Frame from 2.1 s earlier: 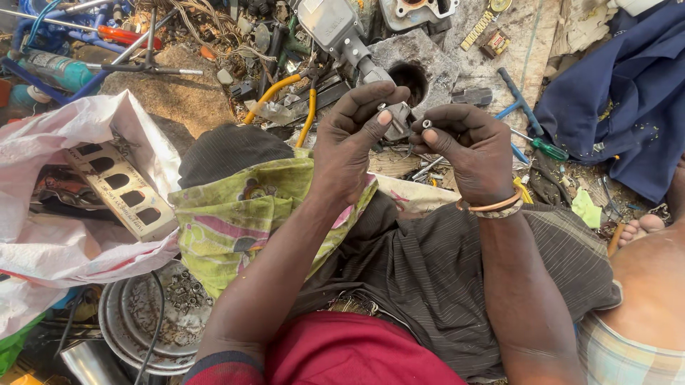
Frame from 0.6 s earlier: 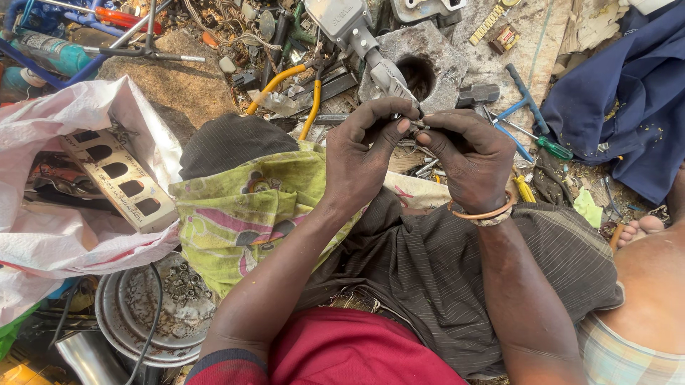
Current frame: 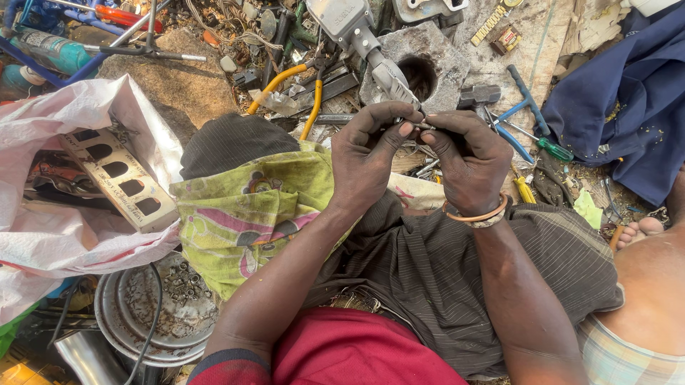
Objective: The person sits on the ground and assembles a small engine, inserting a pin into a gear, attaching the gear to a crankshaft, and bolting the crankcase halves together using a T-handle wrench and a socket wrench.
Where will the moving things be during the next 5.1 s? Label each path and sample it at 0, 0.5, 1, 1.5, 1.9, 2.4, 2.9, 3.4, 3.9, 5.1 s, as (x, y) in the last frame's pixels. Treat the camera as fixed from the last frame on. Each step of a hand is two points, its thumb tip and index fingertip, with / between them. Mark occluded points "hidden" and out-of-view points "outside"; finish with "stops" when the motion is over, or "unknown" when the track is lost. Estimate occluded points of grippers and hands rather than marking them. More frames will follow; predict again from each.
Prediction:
grey metal mounting bracket with round cap: (394, 82) (394, 82) (394, 82) (394, 82) (394, 82) (394, 82) (394, 82) (394, 82) (394, 82) (388, 107)
left hand: (409, 127)/(408, 110) (412, 126)/(411, 109) (413, 123)/(414, 106) (406, 120)/(406, 105) (398, 123)/(396, 106) (395, 175)/(401, 159) outside (437, 220)/(448, 192) (474, 226)/(484, 210) (393, 96)/(398, 110)
right hand: (427, 133)/(431, 120) (432, 131)/(433, 128) (418, 153)/(431, 134) (415, 144)/(424, 131) (421, 135)/(418, 135) (431, 124)/(427, 125) (457, 102)/(453, 101) (510, 119)/(508, 119) (542, 341)/(537, 327) (403, 142)/(395, 111)

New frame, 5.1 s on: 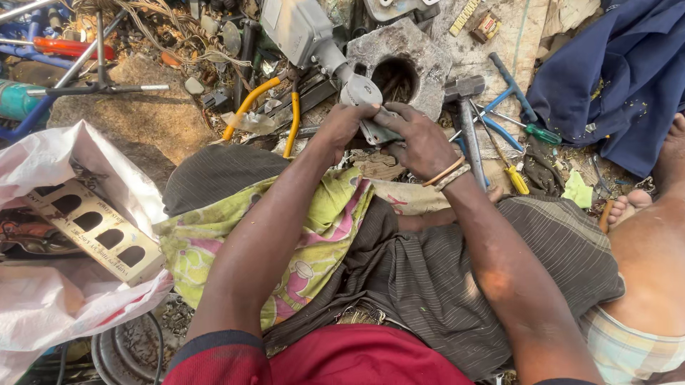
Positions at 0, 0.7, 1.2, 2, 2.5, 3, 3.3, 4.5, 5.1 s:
grey metal housing with arm and toothed disc: (296, 26) (298, 23) (294, 35) (294, 35) (309, 7) (278, 15) (304, 32) (354, 8) (352, 7)
grey metal mounting bracket with round cap: (370, 112) (420, 85) (372, 120) (387, 98) (390, 89) (348, 108) (373, 121) (399, 105) (387, 116)
left hand: (375, 101)/(381, 113) (365, 84)/(358, 121) (357, 131)/(353, 119) (260, 90)/(234, 77) (348, 48)/(356, 69) (335, 45)/(365, 67) (378, 78)/(380, 96) (373, 75)/(383, 83) (372, 79)/(379, 90)
right hand: (390, 148)/(378, 117) (435, 88)/(434, 75) (391, 123)/(392, 102) (381, 121)/(392, 97) (389, 105)/(395, 80) (357, 153)/(339, 124) (372, 170)/(367, 143) (428, 113)/(406, 110) (380, 82)/(396, 82)

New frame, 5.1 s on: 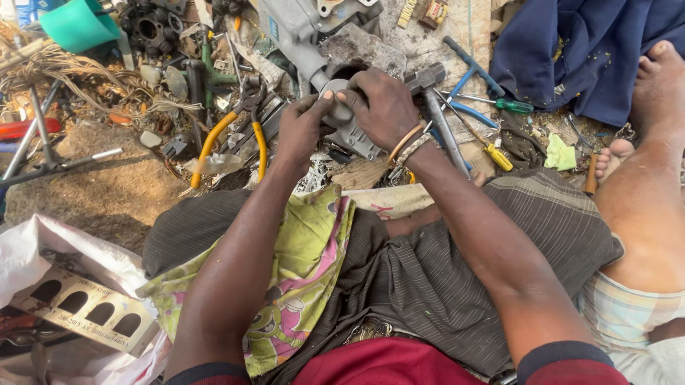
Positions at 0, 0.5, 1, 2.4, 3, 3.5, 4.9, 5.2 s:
grey metal housing with arm and toothed disc: (291, 26) (294, 24) (292, 24) (288, 11) stops
left hand: (329, 94)/(339, 101) (328, 92)/(337, 99) (328, 93)/(338, 97) (321, 97)/(332, 104) stops
right hand: (338, 95)/(354, 92) (346, 99)/(353, 88) (348, 98)/(354, 89) (338, 104)/(344, 94) (344, 99)/(341, 94) (331, 112)/(338, 95) (333, 107)/(334, 94) (327, 103)/(332, 93)

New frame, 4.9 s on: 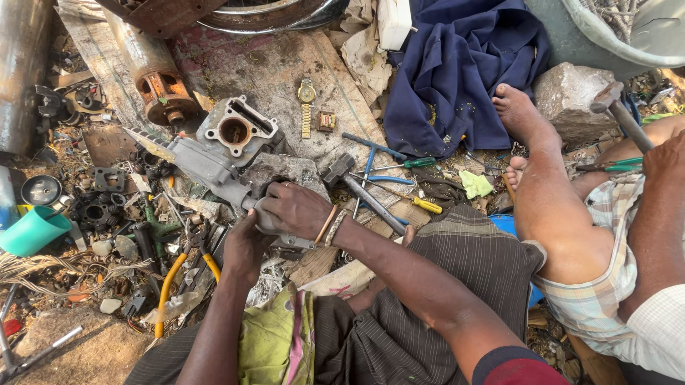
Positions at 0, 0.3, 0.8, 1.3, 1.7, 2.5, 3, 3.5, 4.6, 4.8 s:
grey metal mounting bracket with round cap: (280, 230) (280, 228) (290, 226) (289, 218) (273, 209) (290, 214) stops
long silver bolt: hidden hidden hidden (278, 203) (279, 196) (281, 181) (279, 207) (272, 213) (284, 217) (284, 217)
small silver nut: hidden hidden hidden hidden hidden (265, 228) (265, 209) (267, 212) (279, 217) (278, 217)
left hand: (250, 213)/(264, 215) (253, 213)/(264, 213) (262, 205)/(274, 207) (266, 204)/(275, 206) (269, 203)/(277, 207) (264, 229)/(260, 221) (263, 215)/(266, 198) (271, 221)/(269, 204) (273, 221)/(277, 210) (269, 222)/(276, 210)
right hand: (267, 219)/(265, 209) (262, 218)/(265, 207) (278, 216)/(275, 204) (280, 199)/(277, 191) (273, 196)/(265, 189) (291, 176)/(284, 166) (295, 205)/(291, 191) (283, 220)/(280, 208) (295, 221)/(287, 208) (294, 222)/(290, 209)

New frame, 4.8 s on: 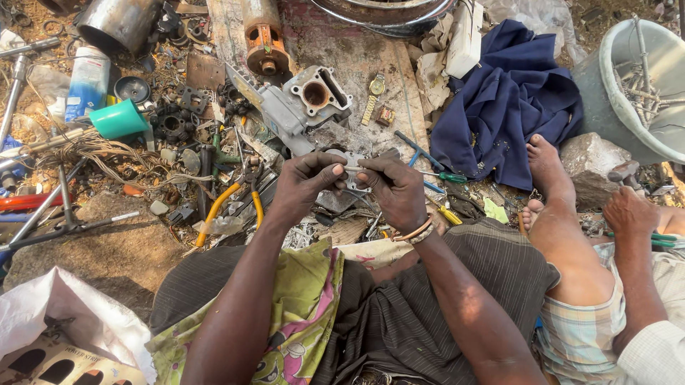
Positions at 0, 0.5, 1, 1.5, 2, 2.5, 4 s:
long silver bolt: (352, 169) (355, 169) (361, 171) (356, 181) (408, 173) (414, 163) (395, 176)
left hand: (339, 169)/(344, 163) (344, 173)/(347, 165) (352, 179)/(353, 169) (355, 185)/(354, 175) (336, 218)/(311, 218) (321, 212)/(306, 220) (321, 218)/(322, 228)
right hand: (362, 174)/(361, 163) (361, 166)/(362, 173) (370, 167)/(367, 176) (363, 176)/(362, 174) (411, 187)/(406, 160) (417, 169)/(408, 159) (410, 170)/(408, 169)

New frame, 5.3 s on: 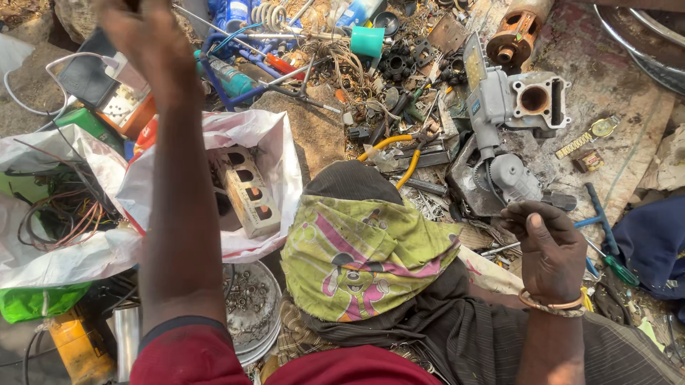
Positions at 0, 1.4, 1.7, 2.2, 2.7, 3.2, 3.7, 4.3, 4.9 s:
grey metal housing with arm and toothed disc: (489, 104) (489, 104) (489, 104) (489, 104) (489, 104) (478, 119) (479, 117) (521, 142) (504, 143)
grey metal mounting bracket with round cap: (516, 180) (526, 197) (485, 223) hidden hidden hidden hidden hidden hidden
left hand: outside (499, 149)/(496, 131) (358, 82)/(362, 81) (363, 82)/(364, 85) (395, 78)/(393, 75) (468, 137)/(452, 145) (483, 144)/(477, 146) (495, 178)/(498, 177) (496, 167)/(482, 166)
right hand: (534, 216)/(527, 203) (555, 202)/(558, 208) (493, 203)/(509, 212) (382, 90)/(387, 69) (533, 216)/(538, 210) (505, 202)/(525, 190) (478, 212)/(503, 186) (515, 186)/(517, 194) (495, 196)/(502, 198)

